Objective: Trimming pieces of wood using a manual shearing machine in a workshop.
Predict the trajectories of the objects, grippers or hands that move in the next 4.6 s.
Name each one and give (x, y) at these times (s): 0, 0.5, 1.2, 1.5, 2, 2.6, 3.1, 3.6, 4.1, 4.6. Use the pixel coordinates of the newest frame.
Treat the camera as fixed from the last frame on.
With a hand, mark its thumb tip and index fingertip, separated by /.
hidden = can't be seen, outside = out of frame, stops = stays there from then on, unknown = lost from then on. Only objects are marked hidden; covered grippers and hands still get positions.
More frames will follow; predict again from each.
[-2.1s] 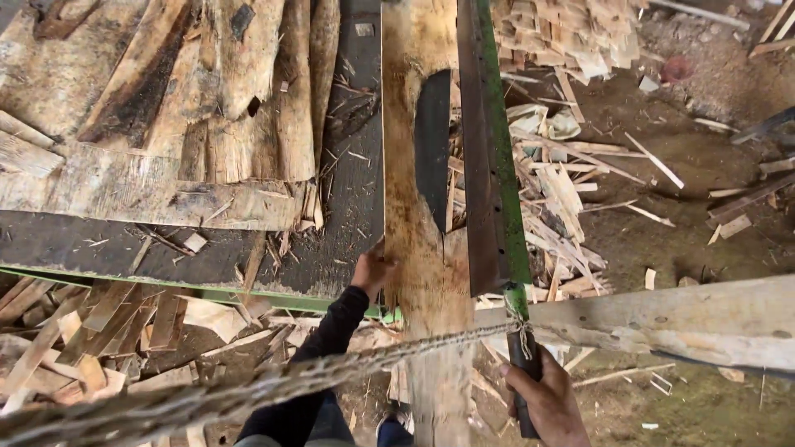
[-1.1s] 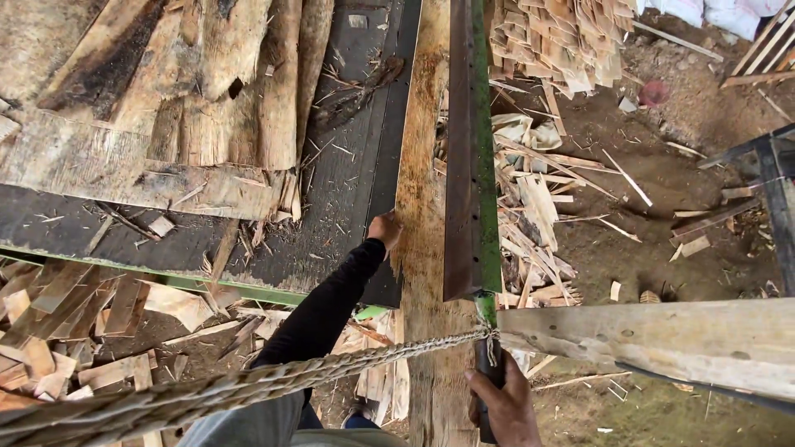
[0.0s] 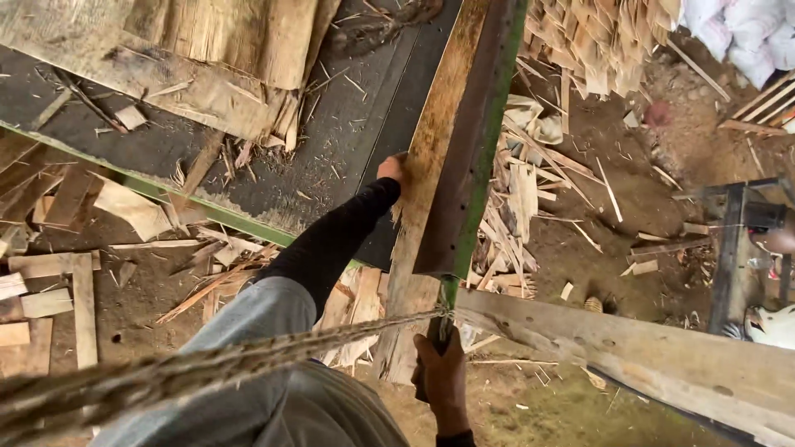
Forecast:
green shear blade lever with black handle: (467, 180) (457, 172) (457, 186) (460, 174) (510, 190) stops
long narrow veneer strip: (425, 155) (427, 144) (431, 147) (429, 133) (429, 142) (416, 154) (400, 130) (396, 104) (382, 102) (374, 97)
wide veneer sheet with pointed sliver: hidden hidden (478, 226) (478, 226) (478, 226) (478, 226) (452, 334) (443, 352) (591, 245) outside
left hand: (407, 169)/(406, 152) (409, 165)/(403, 144) (411, 177)/(408, 136) (405, 180)/(405, 138) (399, 188)/(399, 183) (402, 201)/(402, 187) (378, 197)/(376, 195) (350, 206)/(347, 190) (344, 201)/(341, 194) (341, 198)/(336, 186)
right hand: (418, 336)/(429, 336) (414, 325)/(424, 326) (409, 332)/(423, 328) (414, 329)/(423, 330) (421, 338)/(415, 334) (388, 335)/(371, 337) (446, 355)/(452, 360) (458, 366)/(455, 357) (543, 316)/(559, 317) (568, 99)/(577, 74)

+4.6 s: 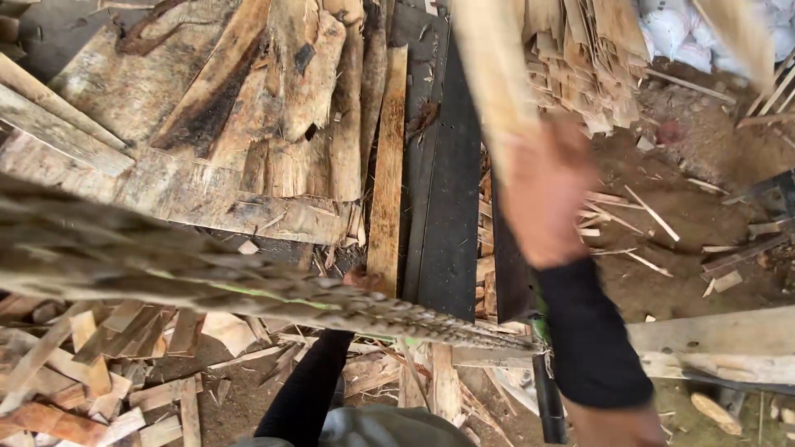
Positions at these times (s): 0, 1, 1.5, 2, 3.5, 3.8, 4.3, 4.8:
green shear blade lever with black handle: (513, 267) (513, 267) (513, 267) (513, 267) (511, 217) (506, 213) (508, 223) (510, 229)
long narrow veneer strip: (389, 180) (424, 218) (418, 209) (282, 193) (338, 210) (375, 254) (302, 278) (280, 284)
wide veneer sheet with pointed sliver: (494, 68) (171, 167) stops
left hand: (379, 266)/(372, 257) (428, 307)/(428, 293) (424, 205)/(427, 204) (339, 214)/(335, 211) (343, 283)/(342, 273) (301, 284)/(292, 272) (248, 293)/(225, 284) (245, 295)/(240, 300)
right hand: (526, 139)/(524, 124) (436, 363)/(443, 364) (466, 358)/(468, 341) (548, 370)/(519, 355) (494, 369)/(503, 373) (491, 366)/(502, 369) (502, 375)/(513, 375) (506, 380)/(521, 379)

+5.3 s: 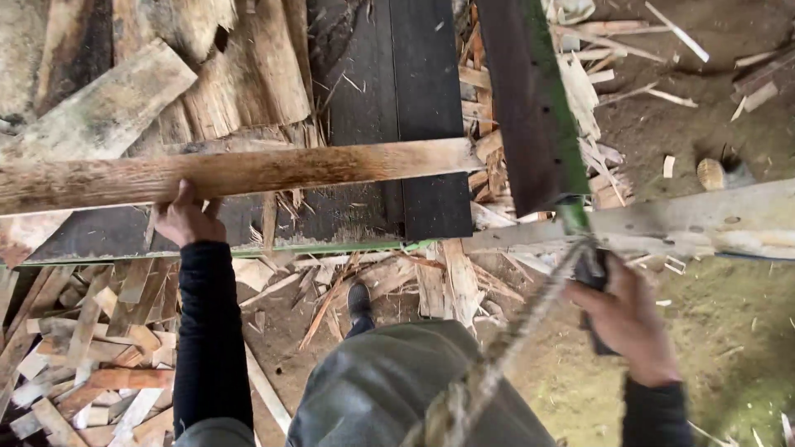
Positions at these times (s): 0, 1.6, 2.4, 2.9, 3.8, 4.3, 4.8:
green shear blade lever with black handle: (532, 106) (502, 32) (502, 32) (531, 79) (549, 119) stops
wide veneer sheet with pointed sliver: (99, 124) (99, 124) (160, 145) (90, 127) (293, 238) (195, 326) (263, 208)
small veneer scrap with thin tail: outside outside outside outside (133, 54) (215, 75) hidden
left hand: (181, 181)/(172, 179) (346, 288)/(327, 261) (191, 148)/(206, 145) (118, 126)/(116, 119) (233, 289)/(236, 271) (126, 412)/(132, 388) (167, 282)/(151, 232)

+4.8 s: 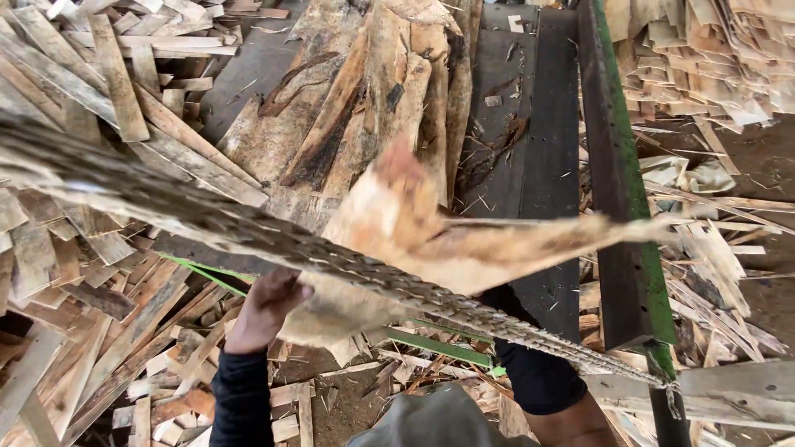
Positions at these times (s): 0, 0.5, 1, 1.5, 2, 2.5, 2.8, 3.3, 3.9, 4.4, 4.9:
green shear blade lever with black handle: (621, 211) (621, 211) (621, 211) (642, 225) (688, 198) (646, 221) (627, 206) (627, 227) (655, 253) (698, 254) (681, 254)
wide veneer sheet with pointed sliver: (385, 255) (431, 257) (429, 314) (373, 270) (442, 257) (397, 236) (362, 239) (343, 243) stops
short veneer piece with jagged reddish end: hidden hidden hidden hidden hidden hidden (431, 162) (498, 248) (506, 256) (495, 239) (509, 245)
left hand: (306, 293)/(308, 257) (382, 269)/(383, 266) (399, 323)/(401, 298) (392, 266)/(401, 241) (460, 254)/(464, 231) (411, 231)/(414, 217) (385, 188)/(379, 172) (461, 264)/(460, 249) (468, 332)/(476, 304) (438, 292)/(446, 275) (460, 298)/(468, 288)
right hand: (430, 227)/(425, 212) (471, 235)/(475, 222) (476, 295)/(473, 294) (695, 428)/(646, 404) (685, 414)/(709, 429) (620, 414)/(640, 422) (632, 409)/(656, 425) (619, 414)/(643, 429) (622, 423)/(642, 415) (636, 425)/(652, 420) (632, 418)/(648, 410)

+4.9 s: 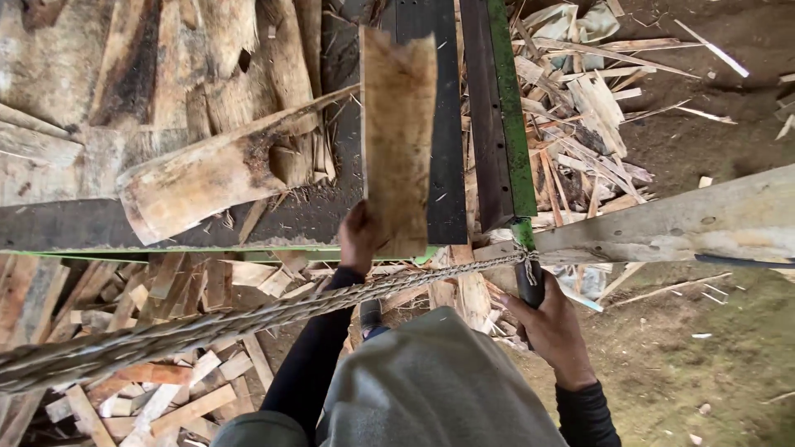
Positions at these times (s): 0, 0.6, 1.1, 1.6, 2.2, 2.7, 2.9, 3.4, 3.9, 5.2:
green shear blade lever with black handle: (498, 130) (477, 138) (467, 138) (470, 140) (462, 127) (468, 124) (479, 129) (475, 127) (455, 133) (450, 140)
short veneer piece with jagged reddish end: (397, 143) (432, 119) (430, 115) (435, 116) (404, 133) (405, 101) (430, 120) (440, 136) (438, 125) (435, 119)
left hand: (355, 212)/(365, 198) (414, 180)/(408, 159) (414, 175)/(407, 158) (423, 176)/(413, 162) (411, 198)/(384, 172) (410, 190)/(406, 171) (415, 192)/(419, 188) (436, 194)/(412, 160) (444, 180)/(421, 150) (441, 176)/(421, 148)
right hand: (506, 297)/(524, 284) (494, 294)/(518, 268) (490, 290)/(513, 266) (479, 295)/(493, 280) (494, 297)/(511, 294) (495, 296)/(514, 284) (496, 295)/(515, 284) (494, 289)/(516, 265) (484, 288)/(501, 264) (479, 289)/(496, 268)

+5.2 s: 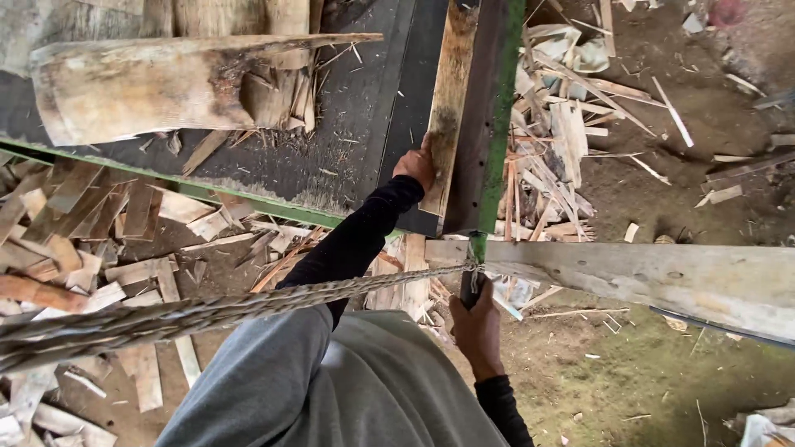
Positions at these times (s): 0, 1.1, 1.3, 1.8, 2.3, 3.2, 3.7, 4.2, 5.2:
green shear blade lever with black handle: (484, 143) (500, 142) (500, 142) (500, 142) (500, 142) (501, 142) (509, 138) (506, 138) (521, 159)
short veneer piece with jagged reddish end: (448, 106) (410, 167) (396, 168) (261, 112) (315, 94) (358, 169) (369, 149) (354, 135) (392, 174)
short narrow veneer slat: hidden hidden hidden (399, 167) (372, 125) stops
left hand: (436, 167)/(424, 131) (371, 261)/(378, 269) (353, 254)/(364, 262) (301, 204)/(304, 203) (322, 229)/(317, 213) (290, 171)/(300, 159) (306, 138)/(310, 121) (302, 177)/(308, 165) (330, 197)/(336, 179)
right hand: (453, 295)/(474, 278) (399, 281)/(395, 271) (393, 276)/(388, 266) (384, 257)/(404, 243) (375, 208)/(418, 177) (469, 301)/(481, 298) (469, 306)/(487, 289) (462, 308)/(478, 306) (463, 309)/(482, 302)

